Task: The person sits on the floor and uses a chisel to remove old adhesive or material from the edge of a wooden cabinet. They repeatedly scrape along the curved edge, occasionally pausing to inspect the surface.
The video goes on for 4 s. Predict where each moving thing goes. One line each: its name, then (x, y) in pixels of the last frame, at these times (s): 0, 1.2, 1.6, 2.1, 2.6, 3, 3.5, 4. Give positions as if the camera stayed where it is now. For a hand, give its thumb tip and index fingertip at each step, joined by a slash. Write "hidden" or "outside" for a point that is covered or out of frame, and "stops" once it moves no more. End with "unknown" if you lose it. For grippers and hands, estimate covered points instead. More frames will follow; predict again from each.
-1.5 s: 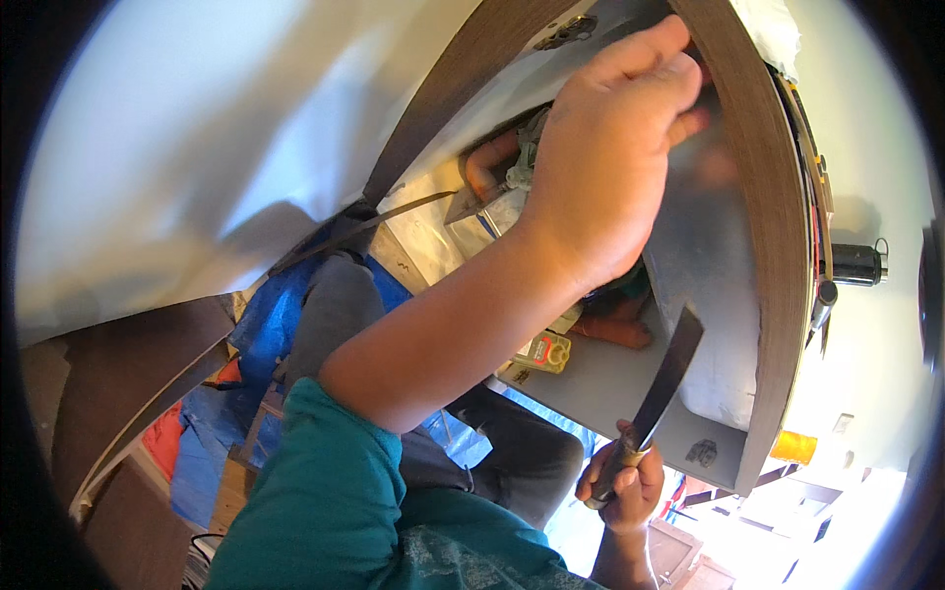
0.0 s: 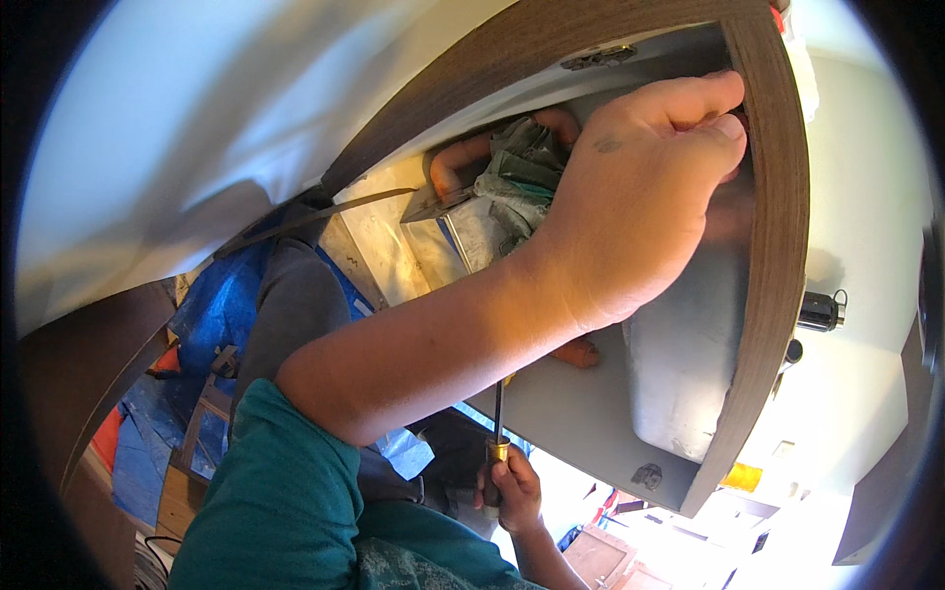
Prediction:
flat steel chisel with brass-collared wooden handle: (499, 419) (497, 413) (494, 412) (494, 411) (500, 416) (552, 469) (549, 536) (563, 535)
left hand: (728, 118)/(752, 101) (720, 133)/(737, 107) (736, 148)/(746, 131) (733, 160)/(741, 142) (754, 206)/(736, 201) (711, 161)/(722, 174) (625, 477)/(625, 471) (548, 425)/(540, 415)
right hand: (500, 464)/(486, 457) (499, 460)/(483, 448) (496, 459)/(480, 451) (497, 456)/(481, 449) (501, 463)/(486, 453) (552, 516)/(514, 483) (548, 572)/(513, 549) (538, 568)/(540, 543)

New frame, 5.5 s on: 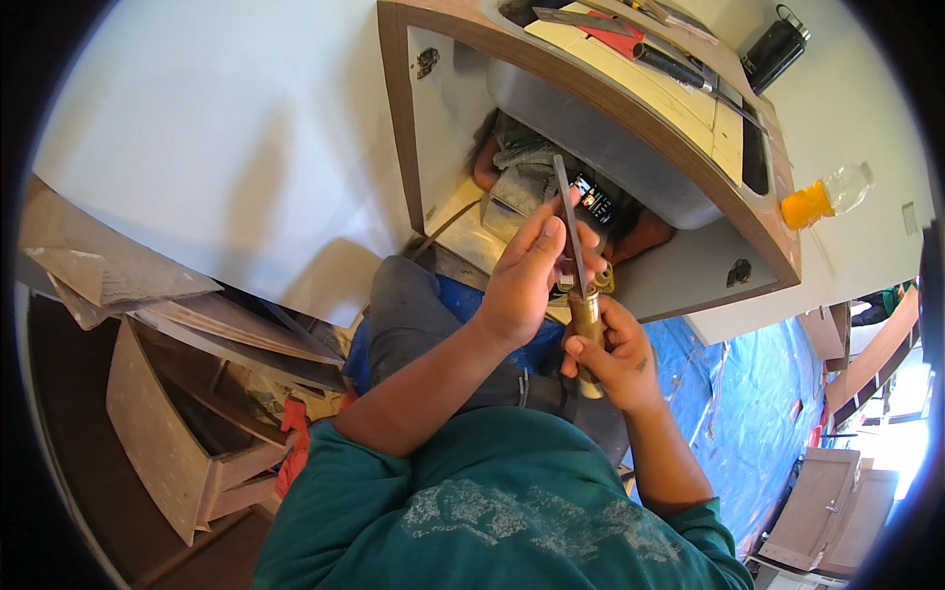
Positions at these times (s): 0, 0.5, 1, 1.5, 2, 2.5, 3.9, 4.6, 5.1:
flat steel chisel with brass-collared wooden handle: (580, 277) (598, 197) (590, 164) (605, 162) (605, 158) (606, 152) (604, 149) (604, 139) (602, 140)
left hand: (550, 221)/(577, 200) (570, 113)/(579, 116) (560, 87)/(576, 96) (565, 84)/(588, 102) (562, 80)/(588, 102) (560, 73)/(592, 94) (548, 71)/(586, 95) (542, 58)/(588, 82) (538, 64)/(578, 80)
right hand: (570, 340)/(567, 308) (599, 253)/(603, 213) (597, 203)/(596, 187) (616, 198)/(611, 185) (615, 195)/(610, 179) (619, 184)/(613, 173) (618, 179)/(613, 168) (617, 167)/(612, 162) (617, 168)/(610, 162)

